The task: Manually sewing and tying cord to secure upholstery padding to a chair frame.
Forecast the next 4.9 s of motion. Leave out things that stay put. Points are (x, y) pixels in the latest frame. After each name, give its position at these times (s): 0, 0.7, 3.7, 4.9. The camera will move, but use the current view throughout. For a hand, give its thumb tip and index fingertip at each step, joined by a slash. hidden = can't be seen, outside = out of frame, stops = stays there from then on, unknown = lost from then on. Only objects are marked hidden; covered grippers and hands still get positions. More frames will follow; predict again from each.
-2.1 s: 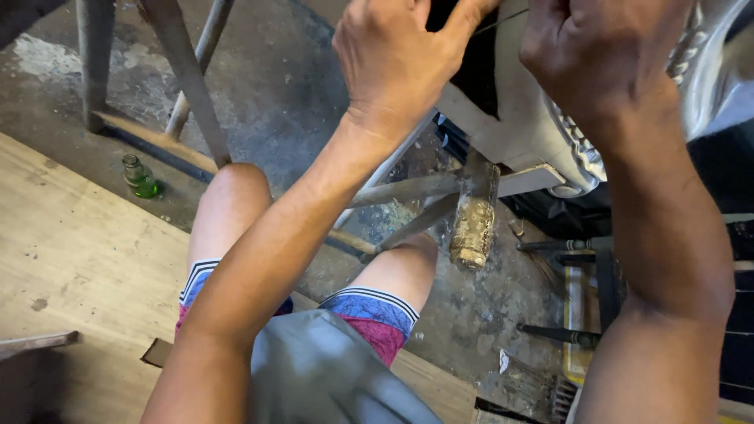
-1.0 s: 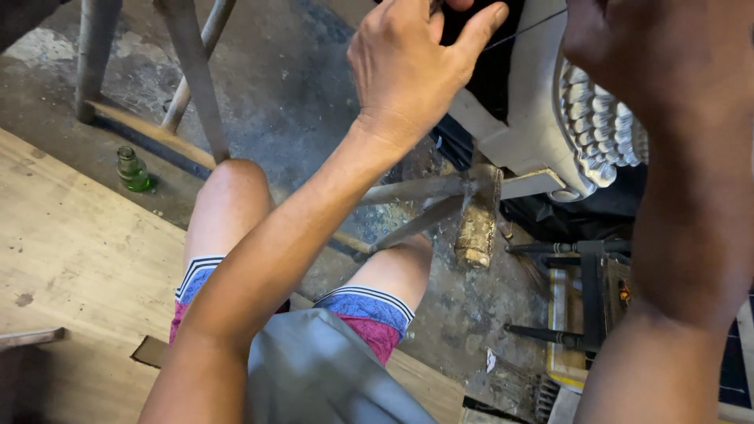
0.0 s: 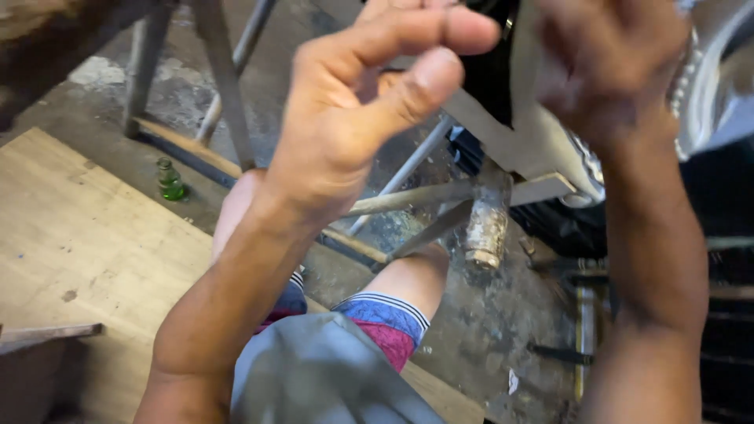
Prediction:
black sewing cord: (447, 21) (506, 107) (519, 75) (479, 52)
left hand: (452, 62)/(477, 39) (509, 50)/(519, 44) (498, 35)/(476, 28) (432, 104)/(460, 105)
right hand: (543, 15)/(540, 10) (456, 299)/(463, 289) unknown

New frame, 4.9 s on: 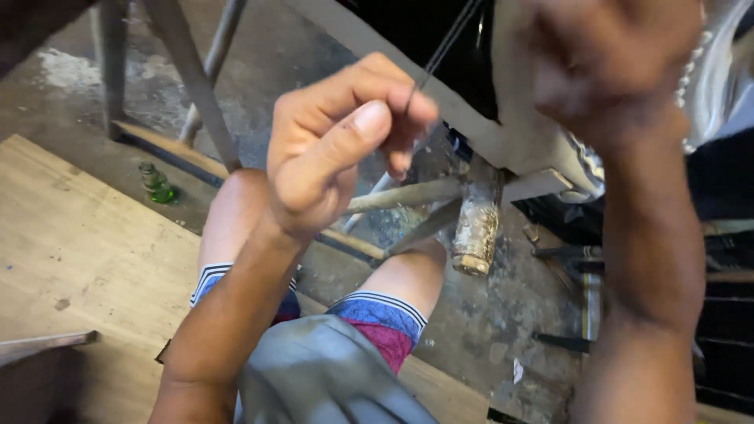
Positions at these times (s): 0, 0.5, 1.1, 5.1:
black sewing cord: (445, 47) (477, 43) (460, 167) hidden
left hand: (381, 117)/(420, 113) (421, 53)/(427, 26) (471, 32)/(481, 54) (440, 111)/(447, 103)
right hand: (528, 7)/(522, 25) (462, 211)/(454, 222) (452, 286)/(456, 284) unknown

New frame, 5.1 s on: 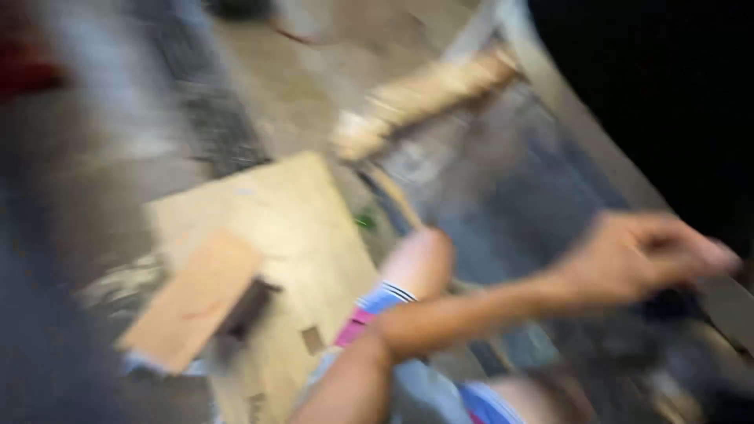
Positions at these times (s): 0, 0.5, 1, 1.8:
left hand: (717, 263)/(722, 259) (707, 238)/(733, 231) (740, 215)/outside outside

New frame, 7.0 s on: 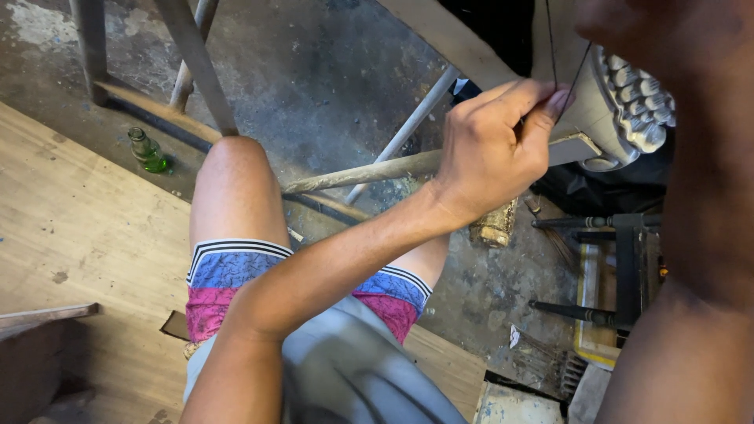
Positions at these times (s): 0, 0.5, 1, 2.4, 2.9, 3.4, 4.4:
black sewing cord: (555, 71) (511, 35) outside hidden hidden outside outside
long thin metal rod tool: hidden hidden hidden hidden hidden (535, 113) (558, 46)
left hand: (558, 99)/(558, 104) (466, 49)/(485, 28) (459, 19)/outside (517, 5)/(529, 21) outside/(489, 4) outside outside

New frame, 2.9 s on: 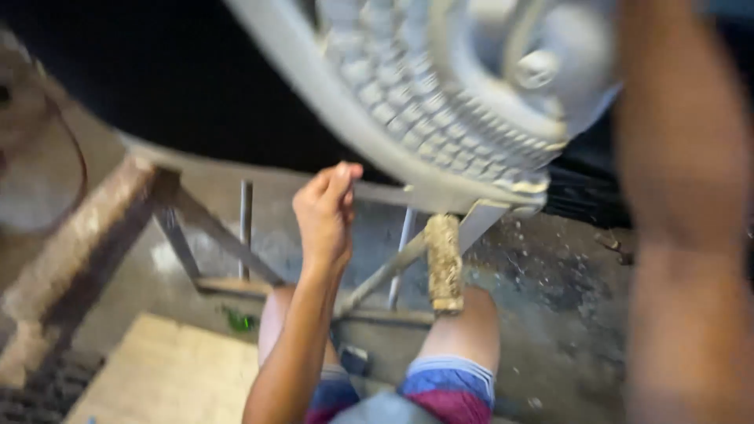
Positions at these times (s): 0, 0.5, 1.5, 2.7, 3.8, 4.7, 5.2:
black sewing cord: hidden (339, 161) (335, 170) (331, 173) (331, 175) (334, 168) (342, 161)
long thin metal rod tool: hidden (456, 201) (419, 168) (431, 150) (419, 163) (399, 159) hidden
left hand: (346, 169)/(357, 170) (327, 169)/(336, 172) (356, 170)/(335, 177) (343, 166)/(335, 182) (343, 165)/(337, 181) (344, 165)/(335, 180) (339, 172)/(343, 174)

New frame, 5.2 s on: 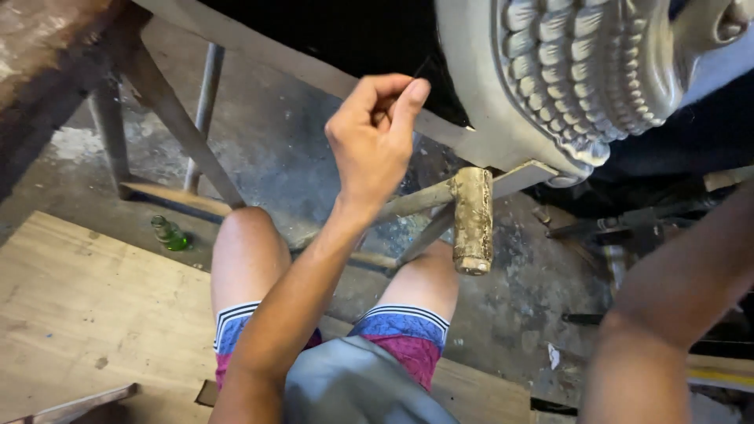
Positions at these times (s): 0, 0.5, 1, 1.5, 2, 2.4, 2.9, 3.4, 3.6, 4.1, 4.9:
black sewing cord: (422, 67) (421, 88) (402, 132) (459, 92) (438, 103) (425, 135) (434, 118) (433, 117) (434, 113) (417, 110) (418, 116)
curved upholstery needle: hidden hidden hidden hidden hidden hidden (441, 128) (421, 134) (429, 131) (428, 131) (440, 127)
left hand: (417, 82)/(414, 87) (406, 153)/(410, 170) (436, 232)/(437, 230) (453, 174)/(460, 193) (449, 67)/(461, 71) (454, 54)/(448, 71) (462, 51)/(440, 73) (455, 47)/(452, 68) (452, 41)/(447, 68) (412, 58)/(415, 67) (417, 67)/(399, 74)

